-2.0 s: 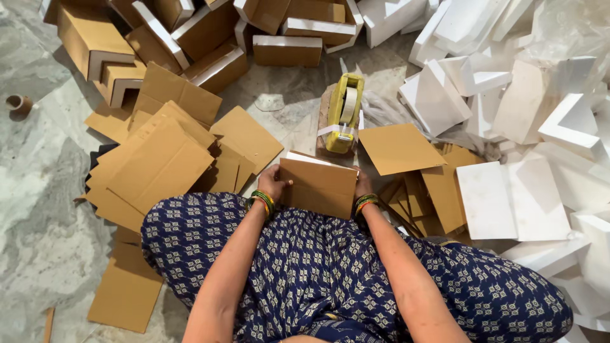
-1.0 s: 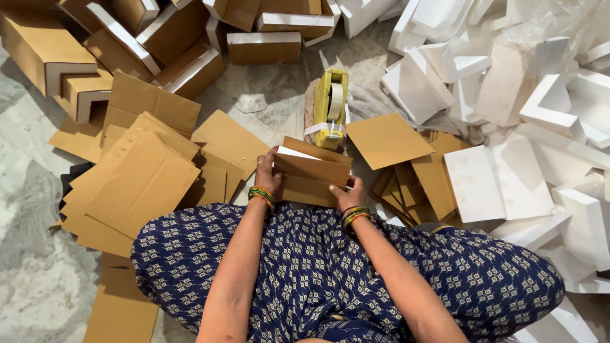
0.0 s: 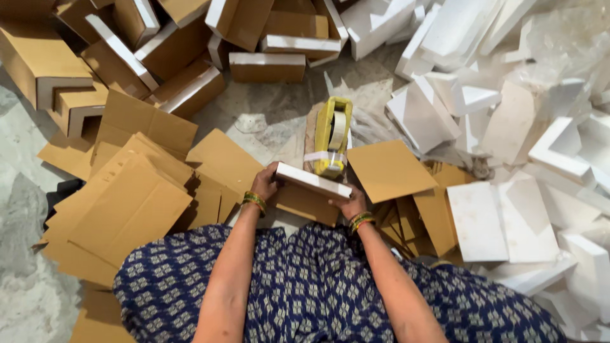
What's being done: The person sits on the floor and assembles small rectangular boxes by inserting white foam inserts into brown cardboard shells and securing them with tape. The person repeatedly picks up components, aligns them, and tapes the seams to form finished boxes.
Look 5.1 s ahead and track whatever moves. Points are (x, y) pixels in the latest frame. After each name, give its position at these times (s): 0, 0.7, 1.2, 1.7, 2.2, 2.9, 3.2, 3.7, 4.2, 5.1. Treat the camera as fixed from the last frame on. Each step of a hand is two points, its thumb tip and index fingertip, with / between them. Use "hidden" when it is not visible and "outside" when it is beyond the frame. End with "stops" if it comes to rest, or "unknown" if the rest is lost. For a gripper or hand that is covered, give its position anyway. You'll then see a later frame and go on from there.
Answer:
cardboard-covered foam corner piece: (311, 192) (308, 210) (314, 208) (302, 207) (301, 209) (302, 212) (300, 208) (300, 207) (308, 200) (300, 196)
left hand: (279, 182)/(282, 167) (286, 210)/(277, 194) (307, 207)/(290, 179) (314, 207)/(320, 192) (316, 203)/(321, 191) (321, 213)/(319, 191) (320, 215)/(317, 191) (322, 210)/(318, 190) (306, 195)/(307, 181) (273, 185)/(279, 172)
right hand: (330, 203)/(339, 189) (330, 201)/(334, 187) (326, 202)/(328, 193) (346, 164)/(346, 161) (329, 227)/(331, 220) (341, 211)/(345, 203) (328, 186)/(330, 187) (338, 203)/(337, 189) (332, 200)/(331, 183) (309, 200)/(309, 177)

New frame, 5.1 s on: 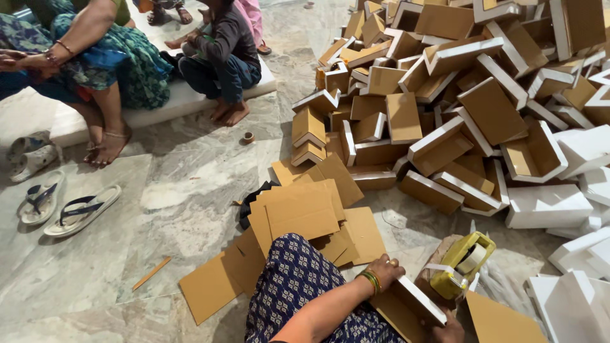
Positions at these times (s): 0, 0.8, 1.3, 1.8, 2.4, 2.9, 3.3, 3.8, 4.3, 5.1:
cardboard-covered foam corner piece: (412, 305) (437, 312) (430, 310) (430, 314) outside outside outside outside outside outside
left hand: (393, 278)/(405, 271) (416, 296)/(429, 270) (411, 301)/(420, 274) (408, 306)/(413, 287) (406, 312)/(422, 298) (407, 317)/(422, 303) (407, 318)/(422, 304) (409, 321)/(423, 307) (412, 324)/(424, 312) (440, 323)/(453, 298)

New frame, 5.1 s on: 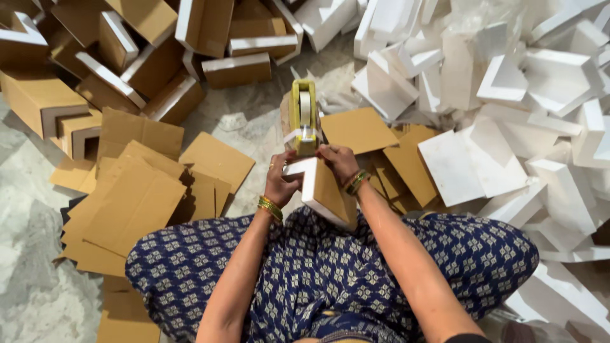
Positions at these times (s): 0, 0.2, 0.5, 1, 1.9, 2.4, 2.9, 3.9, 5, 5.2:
cardboard-covered foam corner piece: (322, 191) (312, 187) (286, 178) (282, 190) (280, 191) (281, 191) (283, 190) (308, 180) (328, 182) (327, 181)
left hand: (303, 176)/(296, 151) (314, 178)/(314, 148) (316, 173)/(318, 132) (307, 182)/(302, 165) (297, 182)/(296, 167) (302, 187)/(295, 168) (304, 189)/(297, 169) (281, 176)/(276, 156) (299, 182)/(298, 162) (298, 183)/(297, 163)
right hand: (325, 146)/(318, 155) (324, 166)/(320, 159) (314, 177)/(314, 157) (314, 186)/(310, 171) (313, 195)/(315, 190) (323, 183)/(325, 181) (308, 171)/(310, 171) (336, 170)/(329, 159) (305, 188)/(306, 183) (302, 188)/(305, 184)

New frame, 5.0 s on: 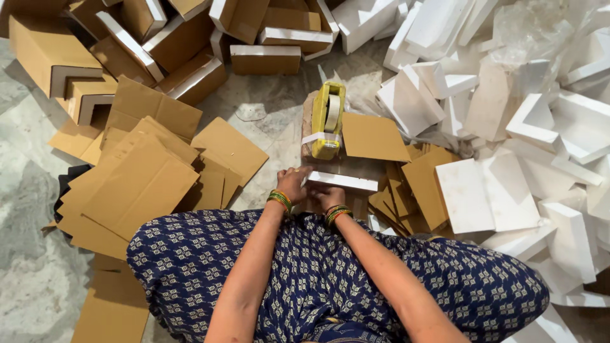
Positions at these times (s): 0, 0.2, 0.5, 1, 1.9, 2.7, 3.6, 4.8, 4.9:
cardboard-covered foam corner piece: (339, 192) (338, 191) (336, 190) (336, 197) (348, 201) (330, 182) hidden hidden hidden
small brown cardboard sheet: (138, 188) (138, 188) (138, 188) (138, 188) (138, 188) (138, 188) (138, 188) (116, 144) (134, 143)
left hand: (311, 188)/(313, 168) (309, 188)/(312, 168) (308, 188)/(309, 173) (308, 190)/(309, 175) (320, 197)/(334, 185) (303, 183)/(300, 176) (252, 147)/(247, 138) (91, 174)/(88, 169) (113, 171)/(109, 165)
right hand: (315, 194)/(316, 189) (312, 194)/(315, 190) (326, 170)/(332, 168) (320, 173)/(326, 172) (336, 169)/(334, 173) (359, 175)/(362, 153) outside (406, 113)/(431, 96) (406, 120)/(432, 102)

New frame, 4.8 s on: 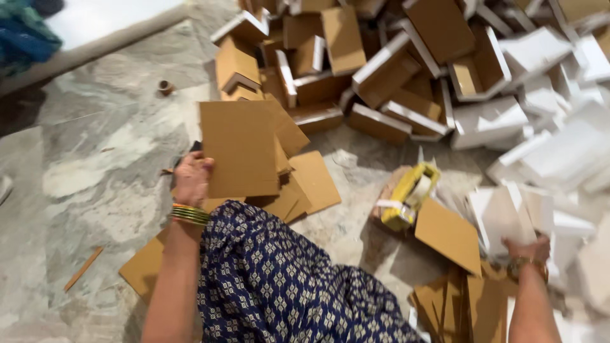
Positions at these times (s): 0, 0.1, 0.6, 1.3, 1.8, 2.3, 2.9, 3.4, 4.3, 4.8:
small brown cardboard sheet: (239, 149) (252, 154) (281, 167) (361, 266) (361, 245) (365, 238) (356, 257) (363, 259) (374, 246) (346, 240)
white L-shaped foam insert: (505, 217) (503, 222) (433, 216) (371, 233) (371, 224) (372, 227) (364, 242) (370, 243) (387, 220) (362, 216)
large creased brown cardboard sheet: (287, 129) (287, 129) (287, 129) (287, 129) (287, 129) (287, 129) (287, 129) (267, 120) (329, 217) (368, 205)
left hand: (207, 159)/(207, 155) (222, 164)/(222, 158) (294, 170)/(310, 166) (348, 253)/(359, 226) (333, 228)/(327, 223) (341, 212)/(350, 199) (338, 225)/(348, 222) (305, 138)/(303, 134) (309, 208)/(304, 200) (314, 213)/(320, 213)
right hand: (499, 235)/(538, 230) (496, 242)/(536, 237) (482, 255)/(486, 245) (385, 278)/(389, 267) (386, 256)/(401, 257) (389, 250)/(404, 248) (387, 261)/(389, 245) (387, 261)/(389, 249) (396, 258)/(413, 249) (371, 252)/(384, 241)

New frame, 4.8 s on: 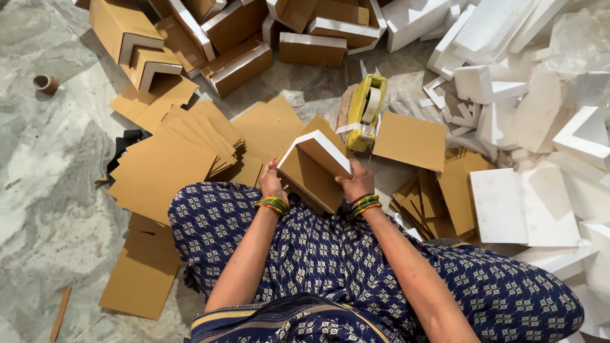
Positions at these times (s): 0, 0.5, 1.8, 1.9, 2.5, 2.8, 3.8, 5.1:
small brown cardboard sheet: (311, 175) (299, 172) (329, 183) (331, 184) (337, 191) (334, 188) (321, 188) (320, 187)
white L-shaped foam insert: (319, 149) (308, 152) (338, 169) (342, 169) (340, 177) (339, 169) (325, 168) (325, 168)
large creased brown cardboard sheet: (319, 133) (326, 133) hidden hidden (342, 168) (341, 161) hidden hidden
left hand: (272, 162)/(278, 160) (278, 157)/(273, 151) (315, 181)/(302, 169) (320, 169)/(315, 156) (321, 172)/(327, 164) (317, 170)/(320, 159) (336, 172)/(341, 164) (340, 182)/(341, 163)
right hand: (337, 178)/(346, 163) (350, 169)/(352, 150) (346, 176)/(337, 158) (345, 176)/(337, 161) (368, 185)/(356, 172) (356, 180)/(361, 163) (358, 158)/(362, 150) (358, 175)/(361, 170)

